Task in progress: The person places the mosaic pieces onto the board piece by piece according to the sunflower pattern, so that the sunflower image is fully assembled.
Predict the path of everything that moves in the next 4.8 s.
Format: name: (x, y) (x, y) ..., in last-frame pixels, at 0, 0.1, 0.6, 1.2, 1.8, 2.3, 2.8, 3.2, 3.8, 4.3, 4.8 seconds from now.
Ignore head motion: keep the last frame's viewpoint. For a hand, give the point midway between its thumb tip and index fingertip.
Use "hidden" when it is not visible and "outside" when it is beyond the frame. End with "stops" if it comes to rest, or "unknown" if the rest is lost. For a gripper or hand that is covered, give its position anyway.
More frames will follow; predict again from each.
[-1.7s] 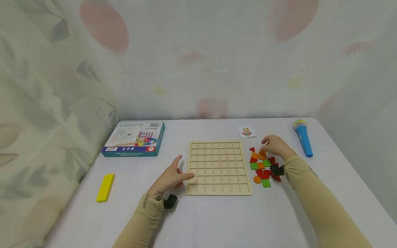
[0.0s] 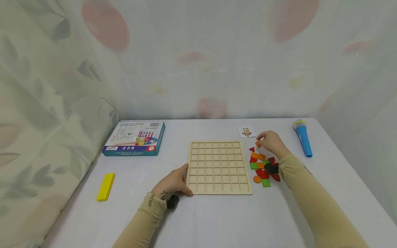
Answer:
orange square tile: (258, 144) (250, 140) (219, 149) (215, 150) stops
red triangle tile: (252, 149) (252, 149) (252, 149) (252, 149) (252, 149) (250, 149) (250, 150) (250, 150) (216, 144) (208, 149) (208, 150)
right hand: (253, 142) (246, 138) (215, 146) (212, 150) (222, 142) (250, 149) (249, 150) (248, 149) (212, 144) (205, 151) (204, 151)

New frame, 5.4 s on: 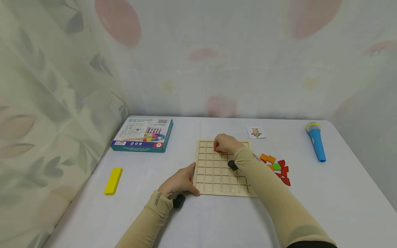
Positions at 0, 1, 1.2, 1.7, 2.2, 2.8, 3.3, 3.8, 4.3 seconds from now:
red triangle tile: (287, 168) (287, 168) (287, 168) (287, 168) (288, 169) (271, 147) (238, 147) (231, 150) (230, 150)
right hand: (211, 151) (249, 140) (260, 149) (281, 165) (284, 170) (269, 151) (235, 147) (228, 150) (226, 150)

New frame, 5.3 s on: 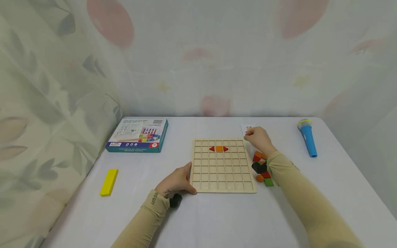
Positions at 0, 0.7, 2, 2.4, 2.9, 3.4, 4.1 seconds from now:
orange round tile: (260, 178) (260, 178) (238, 160) (221, 154) stops
right hand: (241, 138) (261, 156) (233, 161) (217, 154) (215, 156) (216, 155) (251, 143)

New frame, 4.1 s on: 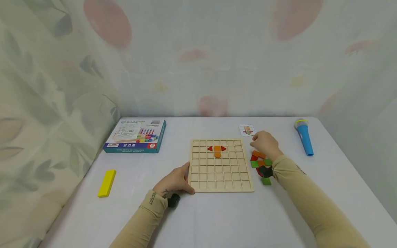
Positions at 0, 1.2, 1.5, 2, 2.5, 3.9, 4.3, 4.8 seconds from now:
orange square tile: (262, 156) (243, 143) (213, 150) (210, 155) stops
orange square tile: (256, 153) (256, 153) (256, 153) (256, 153) (256, 153) (258, 153) (258, 148) (229, 148)
right hand: (248, 143) (240, 146) (210, 150) (205, 154) (206, 150) (254, 155) (254, 150) (224, 150)

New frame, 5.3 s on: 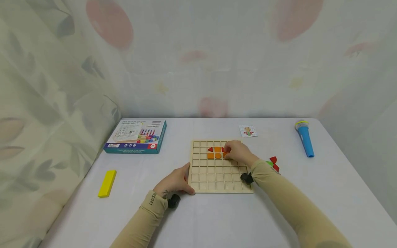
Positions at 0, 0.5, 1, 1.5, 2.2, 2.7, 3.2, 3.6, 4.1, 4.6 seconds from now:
orange square tile: (261, 165) (261, 165) (261, 165) (261, 165) (261, 164) (260, 161) (229, 154) (220, 161) stops
right hand: (221, 156) (219, 155) (228, 144) (256, 146) (259, 165) (258, 163) (225, 153) (216, 160) (215, 162) (221, 150)

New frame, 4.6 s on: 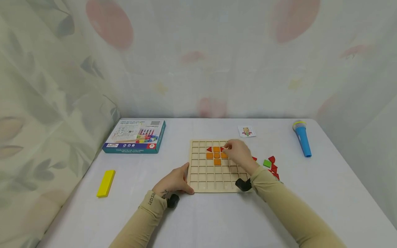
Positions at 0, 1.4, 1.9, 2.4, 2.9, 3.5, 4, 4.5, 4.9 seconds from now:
red triangle tile: (274, 169) hidden (275, 170) (275, 171) (276, 170) (273, 164) (234, 158) (225, 162) (225, 161)
right hand: (220, 150) (263, 165) (274, 171) (273, 172) (276, 173) (269, 165) (230, 159) (222, 163) (221, 162)

